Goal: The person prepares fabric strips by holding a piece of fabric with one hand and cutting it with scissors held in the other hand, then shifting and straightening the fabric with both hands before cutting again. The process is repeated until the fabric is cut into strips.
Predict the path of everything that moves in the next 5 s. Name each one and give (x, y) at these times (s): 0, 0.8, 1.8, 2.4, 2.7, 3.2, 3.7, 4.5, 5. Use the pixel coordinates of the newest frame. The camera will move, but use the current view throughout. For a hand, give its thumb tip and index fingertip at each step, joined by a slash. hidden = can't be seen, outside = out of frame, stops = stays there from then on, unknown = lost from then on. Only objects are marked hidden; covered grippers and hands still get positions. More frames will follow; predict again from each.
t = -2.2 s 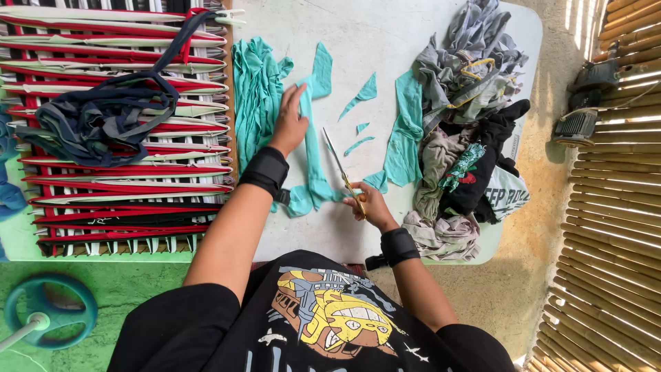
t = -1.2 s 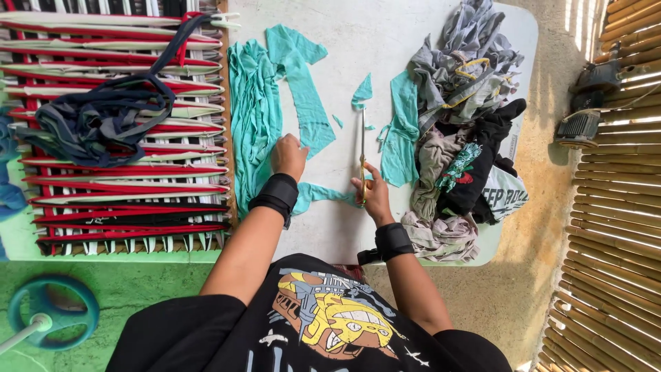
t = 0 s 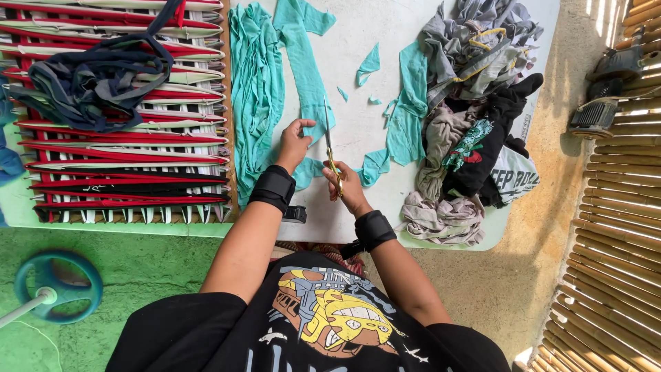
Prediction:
gold-handled scissors: (330, 155) (325, 140) (321, 121) (353, 106) (365, 93) (369, 91) (355, 122) stops
long teal fabric strip: (307, 77) (303, 72) (303, 68) (304, 71) (303, 69) (302, 72) (289, 77) (320, 138) (326, 144)
triangular teal fabric scrap: (369, 64) (369, 64) (369, 64) (369, 62) (389, 61) stops
left hand: (311, 138)/(314, 124) (313, 141)/(316, 127) (314, 140)/(316, 127) (315, 144)/(317, 131) (314, 144)/(317, 131) (305, 140)/(313, 129) (307, 130)/(300, 125) (317, 164)/(315, 163) (322, 161)/(319, 159)
right hand: (324, 168)/(322, 164) (320, 154)/(332, 150) (318, 139)/(331, 131) (342, 124)/(357, 116) (359, 121)/(368, 100) (361, 125)/(369, 101) (320, 153)/(333, 113) (330, 145)/(330, 128) (326, 153)/(323, 142)

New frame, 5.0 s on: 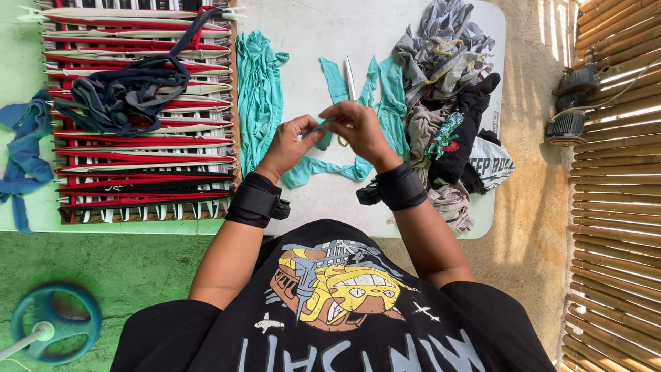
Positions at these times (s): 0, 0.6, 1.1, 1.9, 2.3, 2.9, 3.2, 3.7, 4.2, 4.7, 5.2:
gold-handled scissors: (351, 93) (351, 93) (351, 93) (361, 104) (362, 101) (335, 101) (334, 95) (331, 96) (335, 97) (350, 86) (348, 90)
long teal fabric strip: (326, 124) (321, 122) (310, 129) (314, 120) (313, 119) (308, 119) (309, 119) (309, 118) (308, 117) (307, 106) (285, 109)
left hand: (323, 135)/(320, 136) (260, 162)/(258, 167) (285, 168)/(276, 140) (314, 79)/(323, 73) (311, 75)/(312, 70) (306, 67)/(307, 64) (307, 68)/(309, 65) (309, 71)/(311, 69) (307, 69)/(307, 66) (276, 58)/(276, 57) (241, 69)/(241, 69)
right hand: (326, 127)/(323, 117) (386, 79)/(388, 71) (330, 98)/(325, 96) (355, 133)/(360, 128) (358, 136)/(365, 117) (331, 145)/(341, 104) (329, 137)/(339, 99) (326, 139)/(338, 102) (334, 138)/(342, 106) (350, 117)/(354, 93) (358, 123)/(360, 107)

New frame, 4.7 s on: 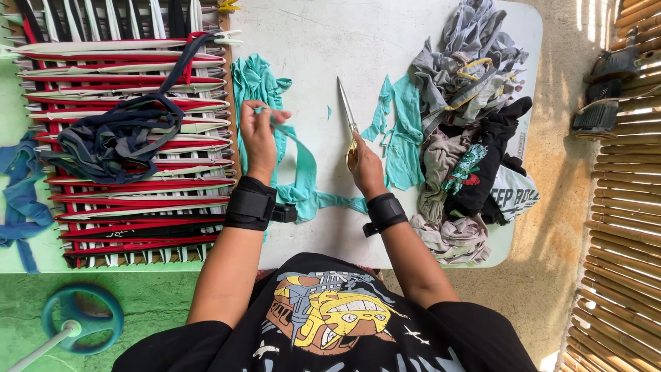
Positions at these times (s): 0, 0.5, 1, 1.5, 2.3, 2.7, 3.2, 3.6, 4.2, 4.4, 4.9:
long teal fabric strip: (304, 157) (280, 163) (282, 178) (309, 182) (295, 206) (299, 199) (319, 186) (313, 176) (319, 171) (319, 170) (316, 183)
twisted teal fabric strip: (339, 202) (339, 202) (355, 196) (354, 200) (344, 182) (346, 177) (363, 205) stops
left hand: (268, 109)/(268, 108) (230, 128)/(230, 128) (238, 149)/(237, 147) (330, 176)/(328, 168) (312, 150)/(311, 145) (310, 142)/(309, 141) (352, 170)/(348, 168) (307, 143)/(304, 146) (345, 168)/(343, 165) (344, 165)/(342, 164) (342, 170)/(340, 167)
right hand: (353, 155)/(356, 130) (362, 158)/(363, 141) (388, 188)/(400, 192) (378, 173)/(379, 176) (346, 187)/(343, 175) (359, 188)/(356, 196) (342, 191)/(355, 141) (355, 166)/(353, 148) (348, 176)/(345, 147) (355, 168)/(348, 153) (352, 170)/(350, 152)

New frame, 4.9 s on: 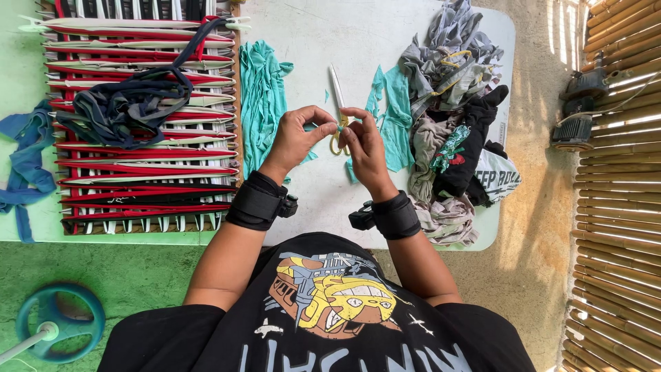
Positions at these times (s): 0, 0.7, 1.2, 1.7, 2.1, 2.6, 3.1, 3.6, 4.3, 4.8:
long teal fabric strip: (310, 139) (315, 141) (317, 141) (320, 142) (321, 143) (323, 140) (327, 138) stops
left hand: (335, 127)/(334, 126) (318, 119)/(318, 102) (332, 123)/(338, 124) (338, 126)/(339, 125) (338, 125)/(338, 122) (335, 123)/(330, 126) (348, 134)/(345, 131) (332, 124)/(333, 124) (330, 122)/(332, 124) (342, 141)/(344, 135)
right hand: (345, 130)/(344, 112) (355, 122)/(353, 125) (361, 118)/(359, 121) (349, 124)/(350, 123) (343, 128)/(344, 127) (349, 128)/(352, 129) (349, 120)/(349, 122) (340, 141)/(342, 125) (337, 147)/(340, 144) (348, 135)/(350, 134)

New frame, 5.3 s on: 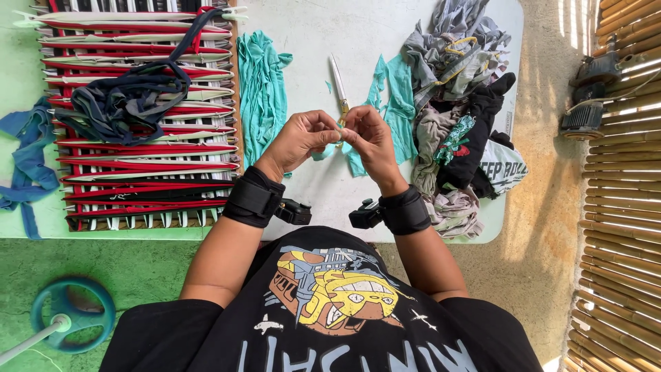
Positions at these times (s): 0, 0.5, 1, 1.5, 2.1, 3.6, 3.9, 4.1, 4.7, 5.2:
long teal fabric strip: (324, 150) (318, 149) (318, 144) (320, 133) (328, 142) (326, 138) (328, 130) (328, 136) stops
left hand: (337, 137)/(337, 134) (340, 139)/(337, 134) (336, 132)/(332, 132) (337, 128)/(335, 124) (332, 123)/(337, 127) (333, 124)/(334, 130) (333, 128)/(332, 133) (333, 129)/(335, 132) (334, 119)/(332, 123) (339, 132)/(335, 128)

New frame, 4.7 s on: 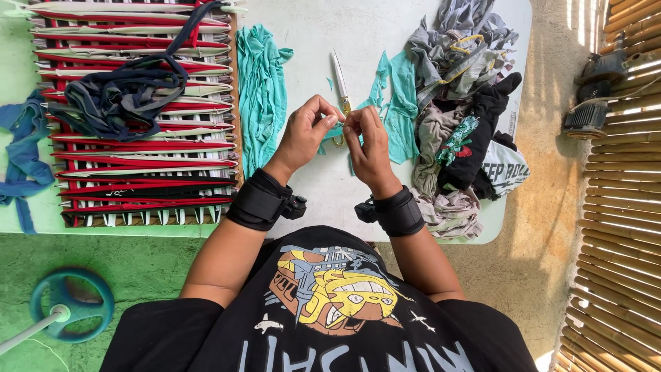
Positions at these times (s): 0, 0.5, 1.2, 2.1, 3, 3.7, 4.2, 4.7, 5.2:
long teal fabric strip: (330, 130) (328, 132) (325, 136) (337, 136) (341, 131) (339, 133) (342, 121) (339, 119) (291, 131)
twisted teal fabric strip: (352, 160) (355, 160) (360, 149) (359, 162) (362, 164) (352, 152) (348, 154) (347, 151) (347, 144)
left hand: (337, 116)/(334, 120) (342, 129)/(338, 125) (326, 168)/(314, 166) (342, 159)/(337, 171) (340, 160)/(342, 167) (342, 163)/(349, 168) (334, 128)/(342, 126) (335, 123)/(340, 126) (258, 104)/(255, 101)
right hand: (346, 127)/(350, 124) (347, 129)/(341, 117) (338, 170)/(347, 175) (338, 178)/(358, 165) (340, 164)/(341, 153) (348, 136)/(355, 128) (340, 137)/(344, 137) (342, 130)/(337, 134) (335, 176)/(326, 159)

